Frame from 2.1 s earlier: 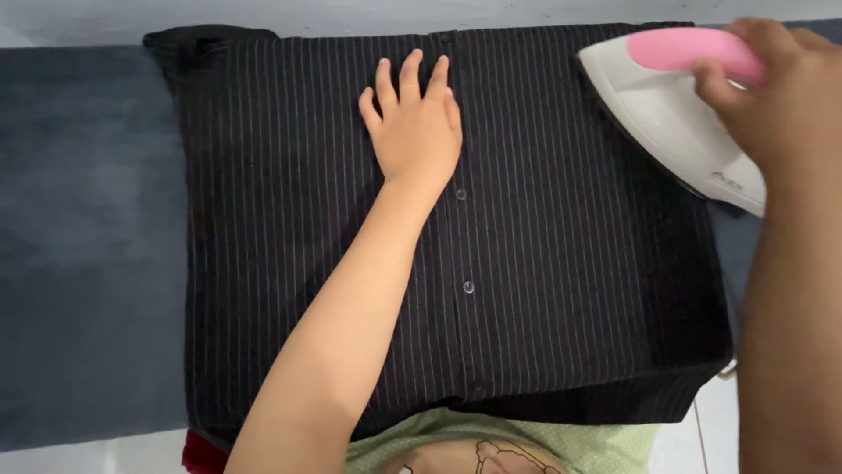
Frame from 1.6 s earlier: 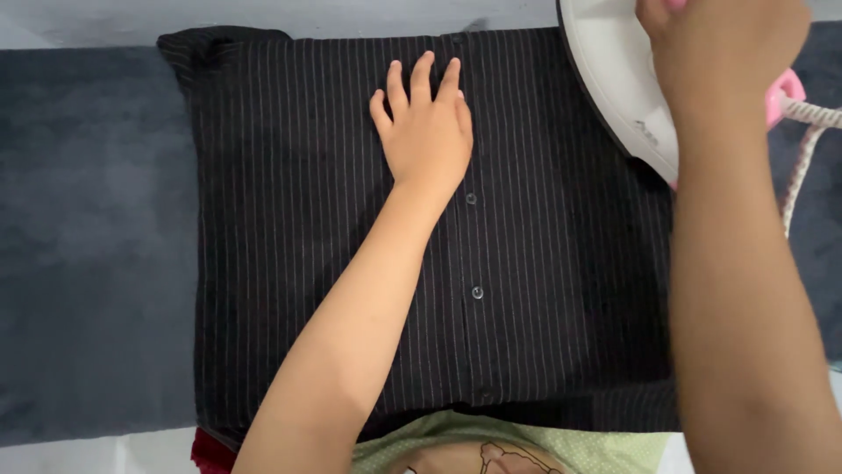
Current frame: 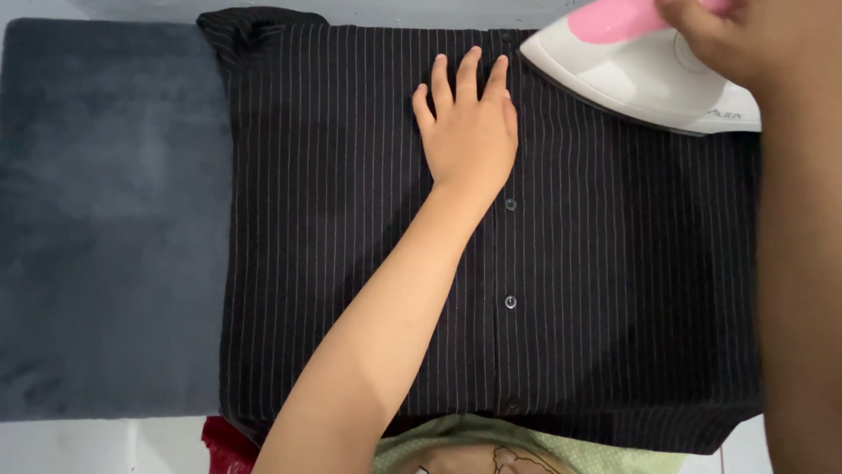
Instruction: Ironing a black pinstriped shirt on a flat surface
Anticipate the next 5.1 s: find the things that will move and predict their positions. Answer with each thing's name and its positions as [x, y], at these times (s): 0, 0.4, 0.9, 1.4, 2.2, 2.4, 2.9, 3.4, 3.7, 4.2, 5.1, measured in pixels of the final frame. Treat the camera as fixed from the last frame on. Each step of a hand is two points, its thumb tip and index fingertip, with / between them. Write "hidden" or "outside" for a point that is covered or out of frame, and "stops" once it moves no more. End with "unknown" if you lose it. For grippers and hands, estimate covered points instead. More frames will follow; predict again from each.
white and pink iron: [664, 66] [668, 68] [674, 116] [671, 101] [671, 125] [673, 141] [671, 213] [665, 193] [673, 246] [664, 233] [694, 380]
left hand: [505, 98]/[499, 59] [505, 101]/[500, 60] [505, 104]/[498, 64] [506, 103]/[501, 65] [503, 106]/[498, 66] [502, 106]/[498, 66] [500, 107]/[495, 68] [500, 107]/[494, 68] [500, 110]/[493, 69] [498, 109]/[491, 70] [497, 114]/[490, 76]
right hand: [686, 6]/[692, 6] [680, 10]/[711, 5] [681, 78]/[724, 73] [676, 63]/[709, 49] [666, 87]/[719, 82] [662, 101]/[719, 101] [656, 196]/[715, 184] [651, 159]/[714, 159] [660, 259]/[704, 221] [653, 209]/[718, 201] [682, 437]/[724, 389]

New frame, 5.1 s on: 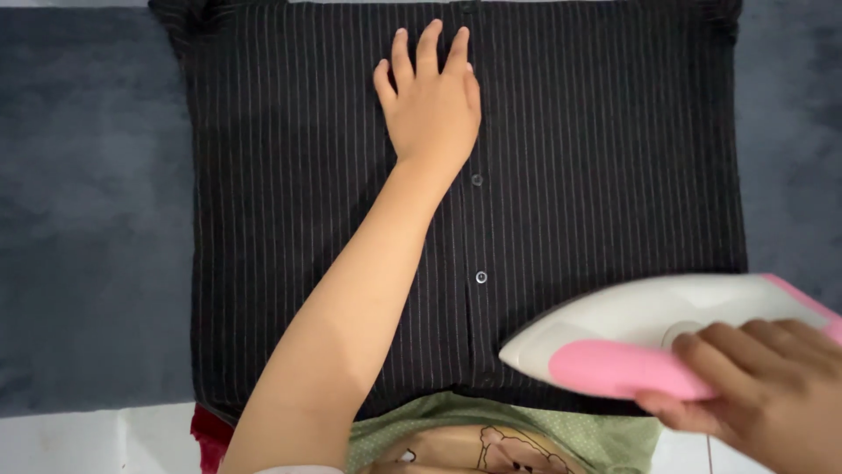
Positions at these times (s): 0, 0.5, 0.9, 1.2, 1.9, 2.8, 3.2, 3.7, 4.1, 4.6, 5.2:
white and pink iron: [664, 340] [703, 366] [756, 327] [765, 332] [768, 167] [745, 289] [756, 215] [720, 59] [709, 40] [771, 106] [677, 2]
left hand: [467, 72]/[460, 30] [506, 76]/[504, 29] [625, 200]/[634, 146] [644, 251]/[644, 182] [641, 245]/[645, 181] [636, 237]/[641, 176] [637, 223]/[636, 161] [622, 205]/[621, 147] [621, 207]/[615, 151] stops
right hand: [650, 395]/[693, 348] [668, 405]/[727, 372] [803, 323]/outside [808, 350]/[835, 302] [835, 149]/outside [801, 303]/[834, 257] [826, 217]/outside [787, 13]/outside outside [836, 69]/outside outside

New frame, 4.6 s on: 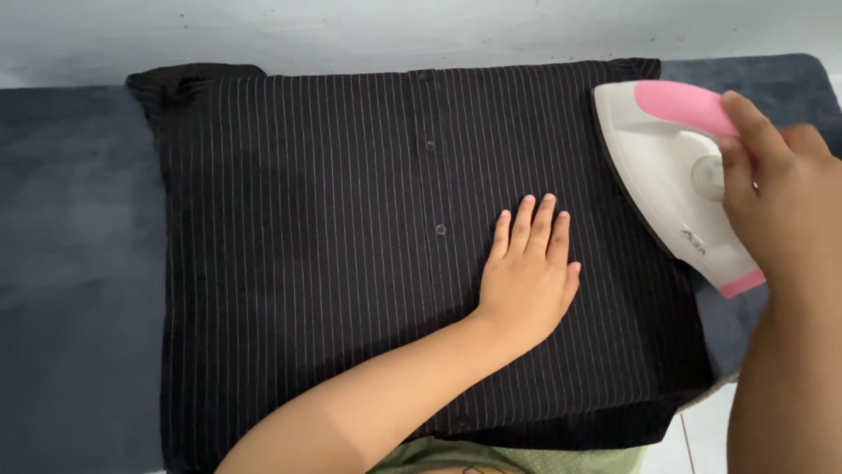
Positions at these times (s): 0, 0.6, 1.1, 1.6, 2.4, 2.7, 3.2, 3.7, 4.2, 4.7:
white and pink iron: [684, 171] [591, 91] [646, 161] [685, 185] [666, 224] [662, 307] [660, 350] [693, 235] [692, 302] [719, 350]
left hand: [573, 265]/[559, 214] [575, 268]/[561, 215] [572, 267]/[556, 214] [572, 266]/[555, 213] [573, 266]/[553, 213] [589, 262]/[545, 204] [592, 267]/[539, 201] [570, 260]/[538, 204] [557, 258]/[534, 205] [552, 249]/[527, 195]
right hand: [728, 141]/[736, 109] [619, 49]/[614, 19] [676, 130]/[676, 93] [737, 153]/[743, 121] [706, 194]/[712, 157] [706, 295]/[711, 260] [697, 349]/[703, 308] [742, 220]/[751, 186] [748, 301]/[759, 268] [767, 348]/[789, 316]

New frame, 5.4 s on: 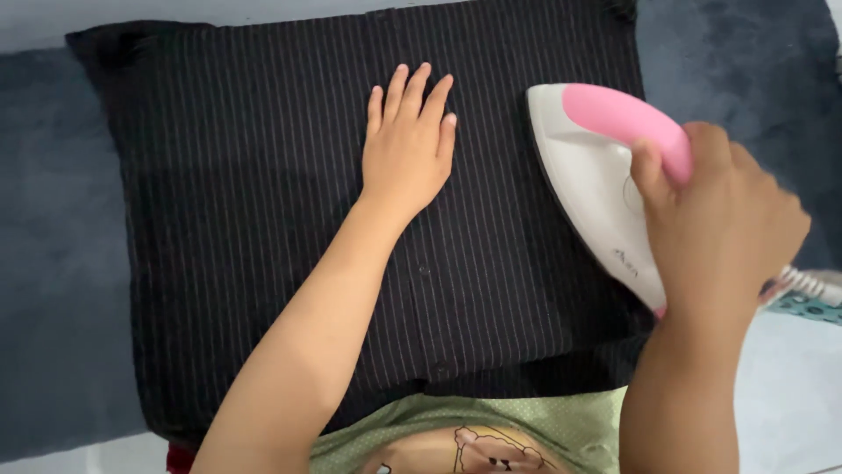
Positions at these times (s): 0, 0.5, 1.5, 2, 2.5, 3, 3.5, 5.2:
white and pink iron: [616, 187] [596, 241] [596, 289] [576, 228] [605, 287] [572, 159] [554, 73] hidden
left hand: [453, 119]/[445, 79] [421, 108]/[433, 81] [401, 99]/[405, 48] [389, 113]/[383, 57] [394, 103]/[386, 69] [390, 103]/[386, 57] [389, 98]/[383, 52] [392, 95]/[385, 47]
right hand: [656, 144]/[694, 127] [614, 231]/[660, 209] [579, 332]/[627, 284] [578, 225]/[644, 213] [595, 318]/[649, 282] [564, 155]/[623, 120] [547, 38]/[616, 27] unknown

